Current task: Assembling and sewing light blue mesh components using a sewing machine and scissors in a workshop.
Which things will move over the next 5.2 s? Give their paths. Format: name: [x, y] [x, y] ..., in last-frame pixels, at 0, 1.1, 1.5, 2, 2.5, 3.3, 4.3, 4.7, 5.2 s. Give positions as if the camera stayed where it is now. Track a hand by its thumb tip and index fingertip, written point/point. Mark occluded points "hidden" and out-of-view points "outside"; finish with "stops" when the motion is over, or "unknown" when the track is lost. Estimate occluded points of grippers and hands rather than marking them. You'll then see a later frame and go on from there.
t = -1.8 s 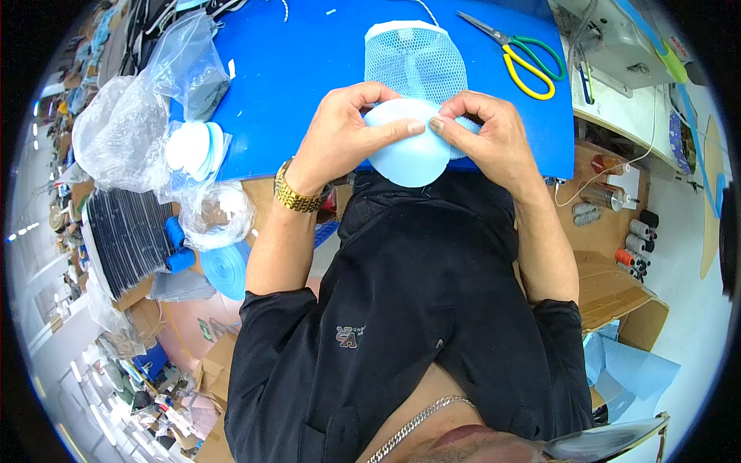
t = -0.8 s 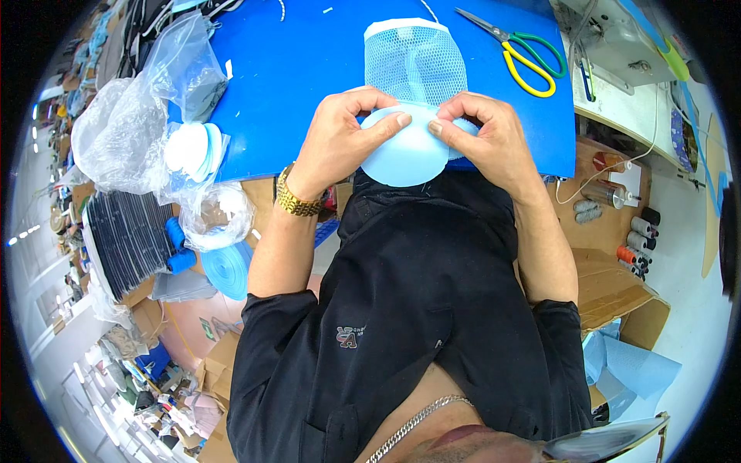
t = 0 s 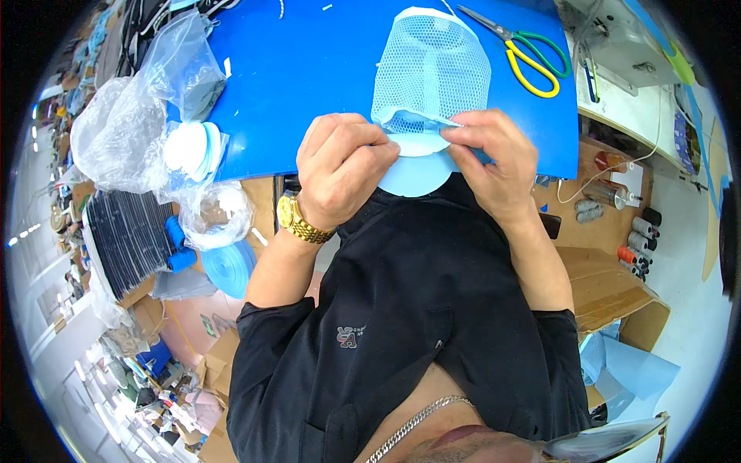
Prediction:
light blue mesh drawstring bag: [431, 72] [416, 69] [417, 69] [421, 150] [426, 38] [433, 1] outside outside outside
light blue round fabric piece: [415, 166] [411, 159] [403, 162] [352, 126] outside outside outside outside outside
left hand: [386, 155]/[391, 146] [410, 118]/[395, 117] [410, 119]/[394, 106] [333, 70]/[340, 66] outside outside outside outside outside
right hand: [447, 144]/[450, 132] [434, 131]/[446, 129] [426, 133]/[434, 127] [380, 96]/[391, 94] outside/[432, 5] outside outside outside outside

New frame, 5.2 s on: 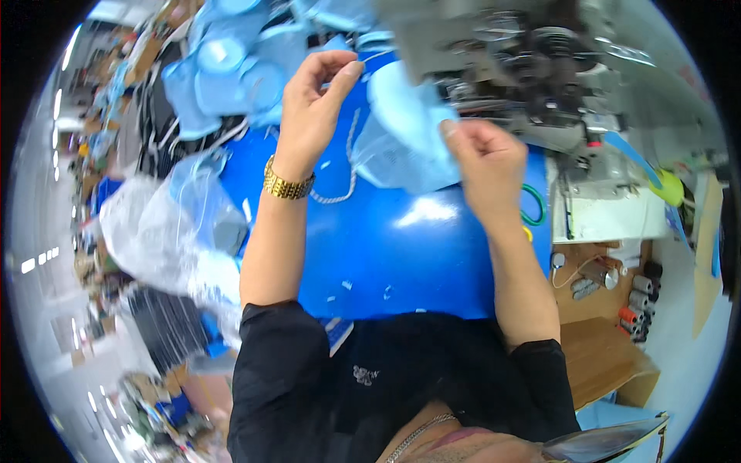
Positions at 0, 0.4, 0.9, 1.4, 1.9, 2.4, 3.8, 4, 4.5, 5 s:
light blue mesh drawstring bag: [396, 159] [439, 111] [451, 95] [450, 92] [448, 97] [419, 123] [412, 165] stops
light blue round fabric piece: [405, 104] [475, 51] [492, 37] [492, 31] [489, 40] [458, 81] [430, 141] stops
small white label: hidden hidden hidden hidden [228, 297] [316, 213] hidden [428, 115] [430, 112] [439, 108]
left hand: [359, 72]/[358, 62] [185, 280]/[186, 275] [261, 307]/[260, 308] [255, 312]/[252, 310] [231, 297]/[225, 295] [298, 214]/[295, 208] [440, 113]/[438, 105] [429, 117]/[425, 109] [440, 116]/[436, 111] [446, 104]/[438, 101]
right hand: [449, 126]/[449, 135] [500, 96]/[498, 88] [514, 82]/[509, 77] [510, 81]/[505, 76] [506, 85]/[502, 82] [474, 103]/[471, 107] [451, 124]/[449, 123] [450, 127]/[449, 128] [449, 126]/[446, 132] [450, 128]/[448, 134]

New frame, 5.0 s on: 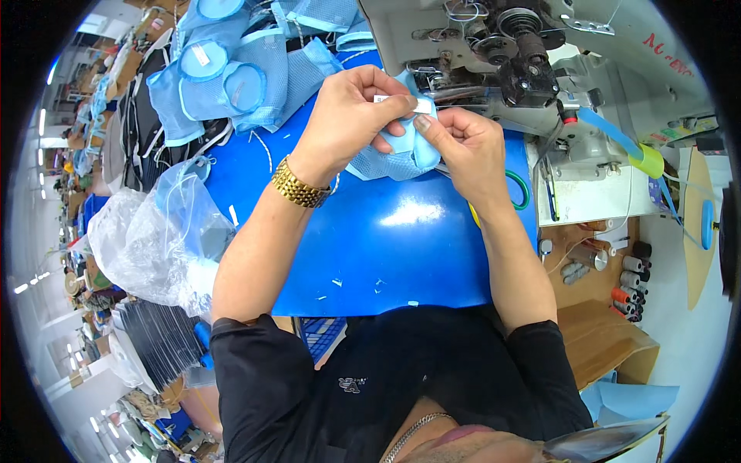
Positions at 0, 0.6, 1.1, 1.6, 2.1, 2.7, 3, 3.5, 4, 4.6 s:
light blue mesh drawstring bag: [384, 164] [389, 164] [388, 163] [386, 162] [385, 157] [415, 159] [367, 142] [409, 169] [396, 157] [407, 160]
light blue round fabric piece: [403, 134] [407, 134] [408, 131] [408, 127] [405, 118] [393, 97] [393, 107] [397, 110] [387, 113] [402, 92]
small white label: [408, 104] [416, 103] [420, 101] [417, 96] [406, 89] [405, 87] [404, 85] [403, 83] [398, 85] [397, 82]
left hand: [414, 100]/[406, 98] [415, 98]/[407, 98] [415, 95]/[408, 95] [412, 87]/[408, 89] [394, 76]/[391, 81] [399, 162]/[408, 146] [431, 221]/[436, 212] [380, 150]/[419, 118] [365, 122]/[379, 90] [399, 128]/[419, 109]
right hand: [420, 122]/[419, 129] [419, 120]/[418, 129] [421, 115]/[415, 124] [421, 109]/[417, 123] [423, 108]/[424, 124] [424, 141]/[424, 131] [417, 171]/[424, 162] [420, 175]/[422, 163] [418, 166]/[423, 163] [421, 144]/[424, 143]

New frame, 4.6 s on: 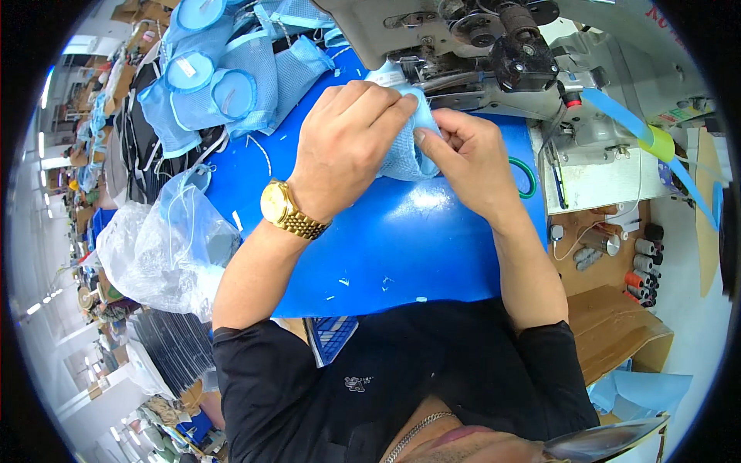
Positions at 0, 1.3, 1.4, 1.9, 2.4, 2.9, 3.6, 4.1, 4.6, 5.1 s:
light blue mesh drawstring bag: [403, 156] [403, 138] [403, 139] [405, 137] [413, 128] [408, 132] [378, 142] [397, 155] [387, 160] [393, 150]
light blue round fabric piece: [391, 86] [397, 97] [397, 92] [375, 77] [381, 76] [378, 76] [388, 85] [390, 96] [389, 93] [387, 85]
small white label: [386, 76] hidden hidden [370, 77] [355, 66] hidden hidden hidden hidden hidden
left hand: [392, 124]/[410, 102] [387, 115]/[402, 94] [380, 119]/[397, 100] [388, 117]/[408, 98] [396, 116]/[409, 96] [388, 124]/[408, 104] [367, 103]/[388, 86] [377, 130]/[400, 113] [371, 125]/[397, 107] [376, 116]/[400, 98]
right hand: [416, 138]/[420, 137] [423, 125]/[440, 131] [423, 128]/[444, 134] [418, 122]/[431, 123] [424, 120]/[438, 127] [426, 118]/[436, 123] [409, 141]/[408, 120] [423, 147]/[435, 145] [418, 139]/[409, 124] [416, 125]/[412, 118]

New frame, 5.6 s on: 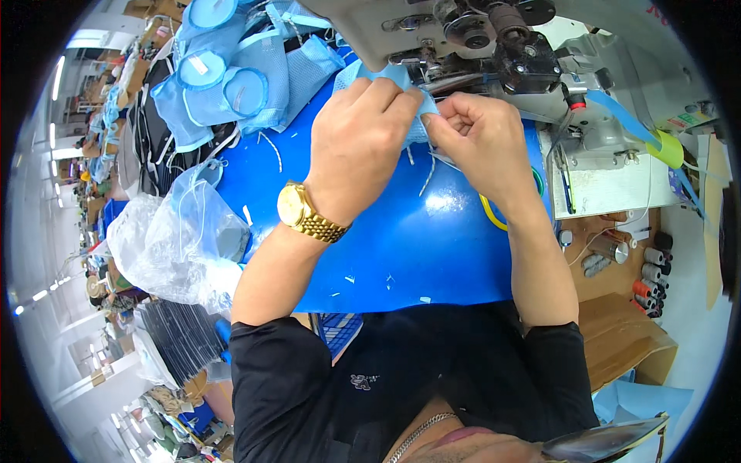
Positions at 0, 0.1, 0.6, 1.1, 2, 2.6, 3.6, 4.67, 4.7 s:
light blue mesh drawstring bag: [418, 130] [422, 125] [408, 141] [411, 140] [421, 135] [421, 125] [396, 162] [400, 167] [402, 168]
light blue round fabric piece: [382, 75] [380, 73] [387, 76] [389, 91] [384, 83] [383, 74] [376, 83] [372, 78] [372, 78]
left hand: [407, 114]/[414, 102] [412, 112]/[414, 103] [398, 121]/[404, 107] [394, 127]/[405, 117] [408, 124]/[414, 113] [407, 112]/[411, 103] [387, 125]/[395, 103] [401, 128]/[411, 105] [405, 129]/[414, 104]
right hand: [427, 124]/[438, 131] [428, 119]/[440, 126] [416, 122]/[438, 140] [427, 135]/[434, 137] [427, 124]/[429, 127] [425, 115]/[426, 117] [420, 136]/[418, 114] [422, 134]/[410, 112] [423, 133]/[411, 110]

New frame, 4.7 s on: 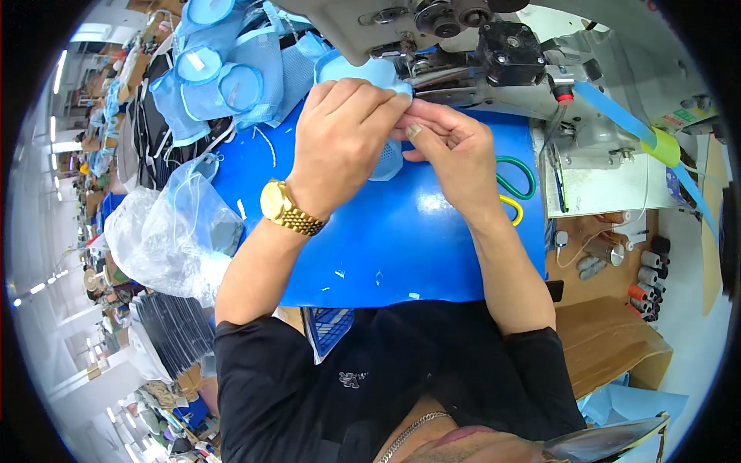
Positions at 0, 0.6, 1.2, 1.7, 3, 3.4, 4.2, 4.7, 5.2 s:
light blue mesh drawstring bag: [389, 162] [406, 166] [381, 150] [377, 171] [375, 129] [385, 132] [403, 137] [407, 129] [397, 74]
small white label: hidden hidden hidden hidden [366, 88] [368, 84] [371, 77] [369, 69] [376, 68]
left hand: [392, 123]/[401, 98] [401, 124]/[417, 101] [373, 117]/[383, 101] [380, 130]/[398, 105] [394, 116]/[395, 98] [400, 109]/[399, 96] [390, 110]/[395, 98] [401, 106]/[402, 95] [409, 107]/[414, 92]
right hand: [411, 128]/[401, 106] [429, 137]/[419, 113] [500, 126]/[485, 118] [385, 157]/[383, 115] [392, 149]/[379, 119] [398, 146]/[382, 117] [421, 159]/[406, 127] [469, 171]/[457, 145] unknown

